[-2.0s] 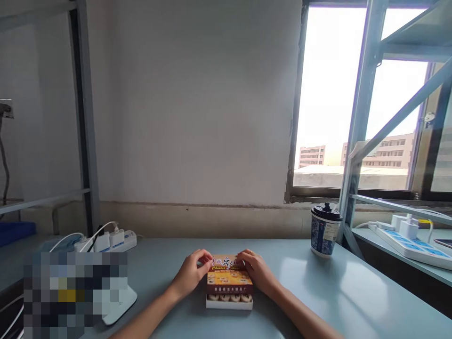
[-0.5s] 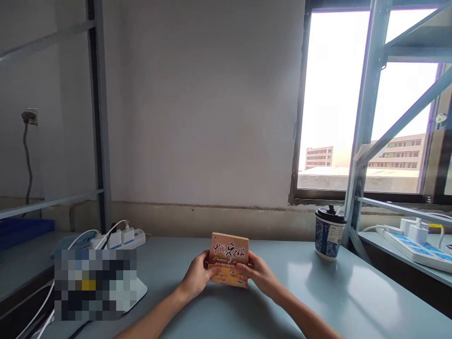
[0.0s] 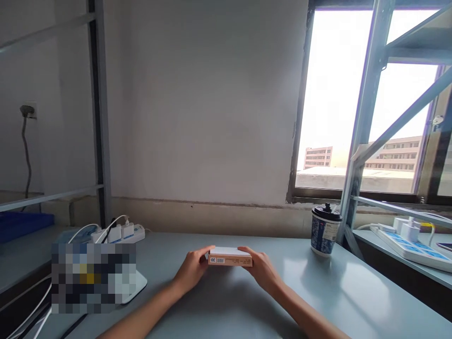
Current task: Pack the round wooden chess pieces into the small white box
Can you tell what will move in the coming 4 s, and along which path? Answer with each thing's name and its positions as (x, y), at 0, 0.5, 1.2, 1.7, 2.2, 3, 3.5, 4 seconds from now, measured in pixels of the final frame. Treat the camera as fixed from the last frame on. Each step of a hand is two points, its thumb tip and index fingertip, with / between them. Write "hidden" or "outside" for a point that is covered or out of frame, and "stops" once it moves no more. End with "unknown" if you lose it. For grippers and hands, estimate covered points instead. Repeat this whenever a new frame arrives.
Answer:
orange printed chess box lid: (230, 259) (225, 271) (227, 257) (232, 261) (231, 267) (230, 262) (231, 263) (229, 258)
left hand: (215, 256)/(216, 250) (212, 249)/(212, 243) (230, 279)/(232, 252) (220, 264)/(221, 262) (214, 251)/(216, 251) (216, 261)/(216, 258) (218, 269)/(220, 259) (216, 251)/(220, 258)
right hand: (243, 262)/(236, 250) (245, 259)/(232, 244) (232, 253)/(226, 249) (239, 258)/(233, 253) (245, 253)/(237, 248) (239, 264)/(235, 254) (243, 268)/(231, 256) (242, 261)/(232, 249)

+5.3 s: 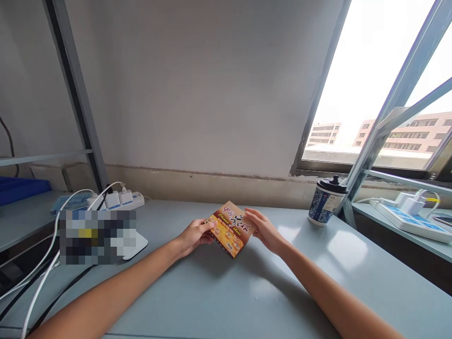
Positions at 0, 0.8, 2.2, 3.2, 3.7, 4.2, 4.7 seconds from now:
orange printed chess box lid: (231, 228) (230, 229) (234, 207) (210, 206) (219, 208) stops
left hand: (217, 221)/(219, 226) (218, 231)/(215, 238) (220, 222)/(219, 220) (208, 218)/(207, 214) (210, 221)/(211, 216) (209, 218)/(210, 211) (212, 224)/(213, 217)
right hand: (246, 212)/(241, 210) (240, 220)/(235, 222) (246, 213)/(248, 197) (238, 224)/(238, 223) (237, 226)/(237, 226) (246, 232)/(227, 219) (250, 232)/(230, 225)

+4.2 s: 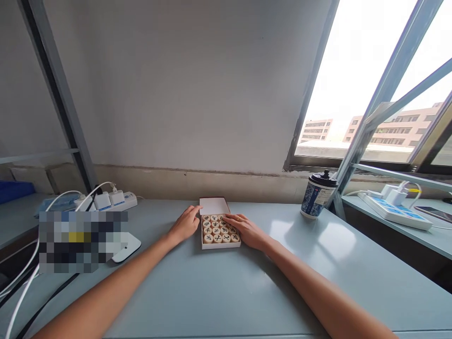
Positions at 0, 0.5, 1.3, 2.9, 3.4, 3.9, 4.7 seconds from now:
round wooden chess piece: hidden hidden (229, 218) (238, 220) (233, 211) stops
right hand: (241, 229)/(222, 217) (244, 229)/(225, 222) (241, 226)/(225, 220) (239, 224)/(238, 220) (232, 224)/(229, 217) stops

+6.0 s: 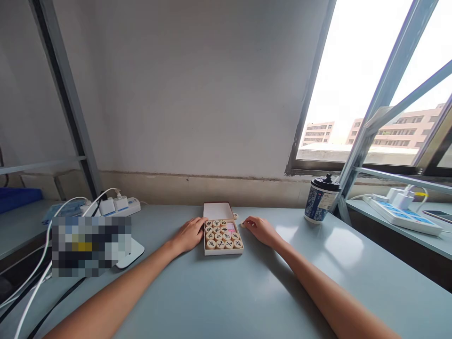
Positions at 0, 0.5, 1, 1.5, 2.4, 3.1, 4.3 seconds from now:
round wooden chess piece: (243, 225) (236, 218) stops
round wooden chess piece: (235, 237) (235, 237) (235, 237) (235, 236) (245, 221) (238, 223) (237, 222)
right hand: (243, 224)/(244, 223) (238, 231)/(236, 226) (236, 229)/(234, 223) (232, 237)/(235, 238) (243, 218)/(245, 220) (241, 227)/(240, 224) (232, 235)/(235, 239)

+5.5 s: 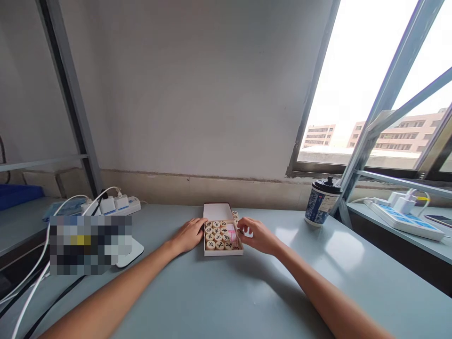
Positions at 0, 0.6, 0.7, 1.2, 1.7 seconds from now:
round wooden chess piece: (241, 231) (244, 224) (243, 222) stops
right hand: (239, 234)/(239, 231) (244, 227)/(244, 224) (244, 228)/(243, 223) (242, 231)/(240, 225) (241, 231)/(239, 226)

